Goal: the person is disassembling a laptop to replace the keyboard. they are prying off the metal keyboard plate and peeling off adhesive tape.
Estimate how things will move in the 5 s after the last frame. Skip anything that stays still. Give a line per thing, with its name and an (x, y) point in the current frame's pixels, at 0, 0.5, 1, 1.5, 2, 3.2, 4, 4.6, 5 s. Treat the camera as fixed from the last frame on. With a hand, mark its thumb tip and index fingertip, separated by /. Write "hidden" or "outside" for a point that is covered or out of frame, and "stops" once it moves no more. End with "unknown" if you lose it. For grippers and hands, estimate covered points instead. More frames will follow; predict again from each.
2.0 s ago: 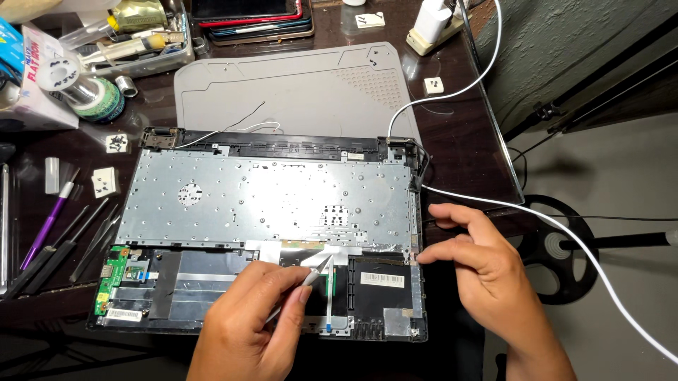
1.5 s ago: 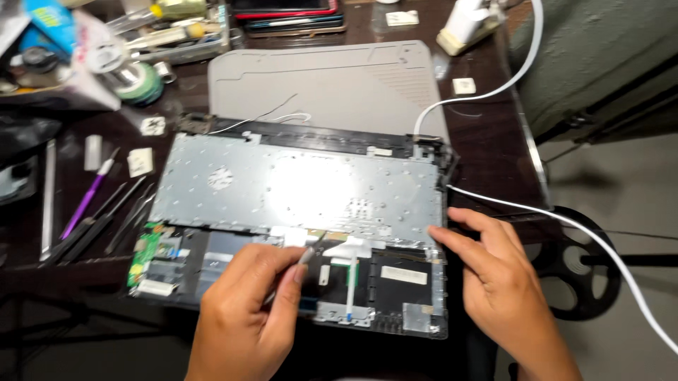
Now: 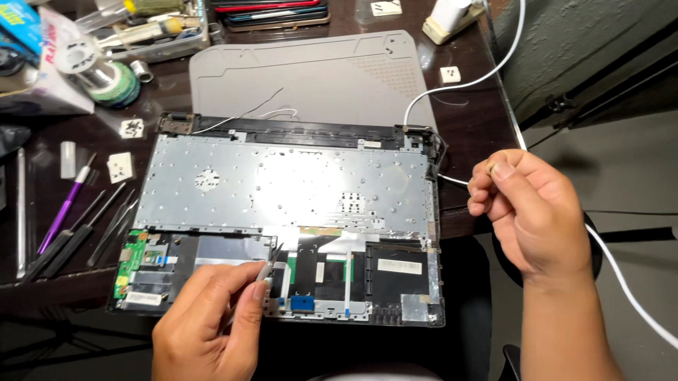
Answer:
silver craft knife: (262, 276) (275, 264) (279, 263) (288, 267) (296, 265) (423, 246) (359, 274) (314, 278) (315, 259)
left hand: (259, 284)/(267, 269) (268, 271)/(277, 263) (274, 268)/(282, 260) (284, 273)/(293, 264) (290, 276)/(299, 261) (137, 270)/(137, 259) (87, 251)/(121, 226) (125, 243)/(134, 217) (145, 249)/(168, 227)
right hand: (497, 166)/(487, 176) (499, 168)/(487, 174) (493, 164)/(488, 173) (439, 86)/(428, 87) (464, 125)/(449, 125) (448, 246)/(384, 205) (403, 268)/(324, 231) (339, 245)/(275, 238) (318, 233)/(277, 225)

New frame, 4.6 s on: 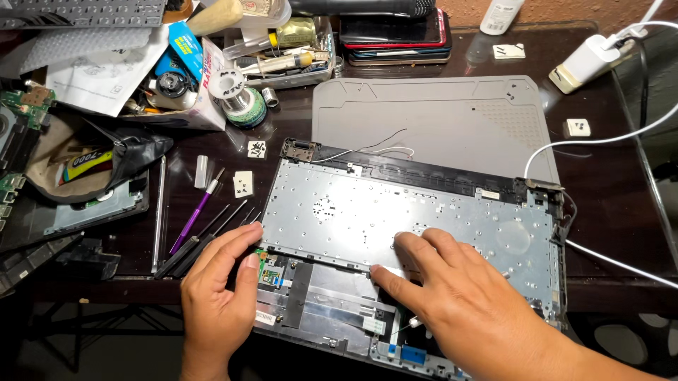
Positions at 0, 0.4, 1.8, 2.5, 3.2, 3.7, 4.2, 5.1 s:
silver craft knife: (415, 321) (417, 300) (388, 264) (377, 272) (374, 272) hidden hidden hidden
left hand: (250, 255)/(259, 232) (263, 262)/(284, 245) (249, 262)/(271, 245) stops
right hand: (441, 290)/(379, 272) (420, 273)/(380, 258) (399, 272)/(381, 261) (416, 314)/(384, 281) (408, 292)/(389, 293) (409, 274)/(402, 276) (399, 280)/(379, 275) (404, 259)/(400, 271)

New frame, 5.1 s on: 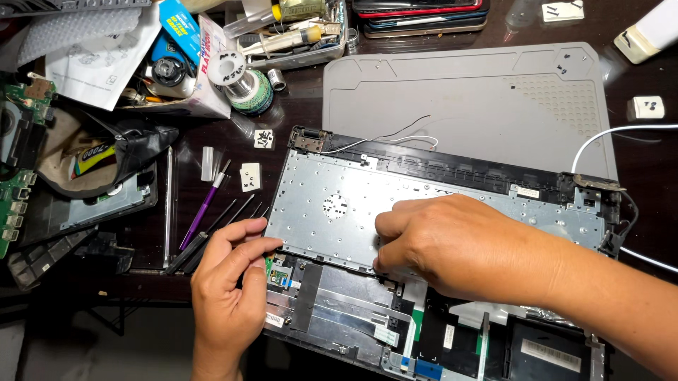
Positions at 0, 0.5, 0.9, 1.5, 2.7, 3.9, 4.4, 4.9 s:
silver craft knife: hidden hidden hidden (414, 251) (449, 254) hidden (387, 273) (386, 274)
left hand: (254, 259)/(280, 245) (253, 260)/(280, 244) (254, 259)/(280, 243) (253, 258)/(280, 244) (253, 261)/(277, 245) (270, 341)/(277, 308) unknown
right hand: (422, 262)/(417, 276) (425, 263)/(419, 278) (410, 268)/(386, 268) (427, 262)/(388, 267) (382, 264)/(405, 278) (428, 305)/(389, 264) (433, 308)/(399, 282) (419, 308)/(390, 274)

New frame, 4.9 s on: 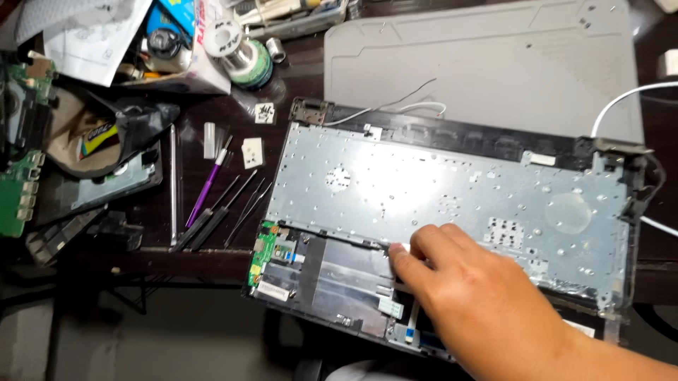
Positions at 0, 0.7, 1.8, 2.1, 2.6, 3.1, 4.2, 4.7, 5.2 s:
silver craft knife: (396, 248) (395, 249) (445, 188) (441, 196) hidden hidden (451, 204) (457, 214) (456, 210)
right hand: (430, 281)/(400, 248) (423, 272)/(391, 257) (422, 239)/(407, 245) (425, 240)/(424, 252) (414, 231)/(420, 251) (393, 227)/(388, 246) (439, 232)/(393, 236) (411, 245)/(392, 234) (418, 241)/(389, 236)

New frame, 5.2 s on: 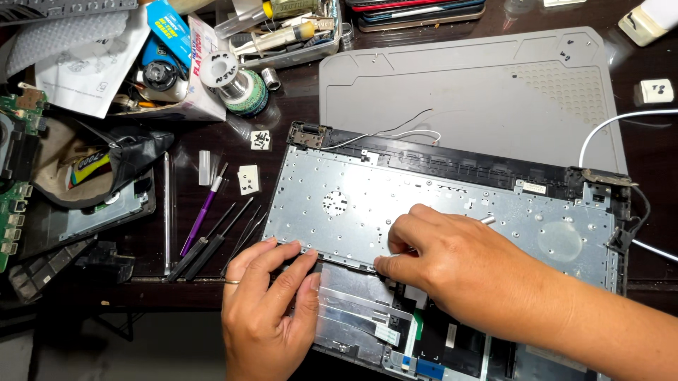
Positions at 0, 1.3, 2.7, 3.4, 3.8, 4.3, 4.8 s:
silver craft knife: (447, 236) (446, 238) (420, 237) (425, 248) (377, 248) (371, 258) hidden
right hand: (411, 267)/(383, 263) (394, 265)/(381, 253) (364, 266)/(363, 260) (368, 269)/(358, 256) (394, 255)/(366, 253) (403, 265)/(363, 264) (413, 253)/(383, 264)

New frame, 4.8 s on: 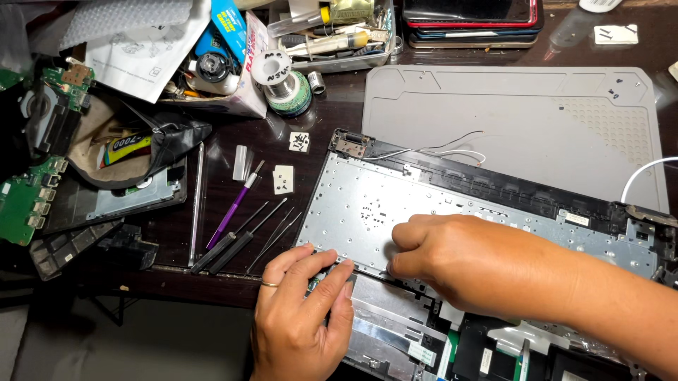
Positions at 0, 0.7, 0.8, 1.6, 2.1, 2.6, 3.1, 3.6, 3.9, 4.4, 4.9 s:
silver craft knife: hidden hidden hidden (399, 274) (388, 264) hidden hidden hidden hidden hidden hidden
left hand: (343, 280)/(350, 265) (342, 283)/(348, 265) (342, 282)/(348, 265) (344, 280)/(349, 263) (343, 281)/(344, 262) (331, 278)/(334, 261) (330, 279)/(334, 263) (330, 281)/(333, 265) (330, 281)/(334, 263) (327, 282)/(341, 266) (323, 284)/(345, 266)
right hand: (444, 271)/(412, 279) (413, 263)/(401, 268) (416, 264)/(399, 263) (440, 284)/(402, 276) (417, 276)/(388, 268) (407, 283)/(380, 272) (413, 274)/(404, 287) (402, 266)/(395, 283) (424, 268)/(389, 273) (401, 278)/(383, 269) (395, 274)/(386, 268)

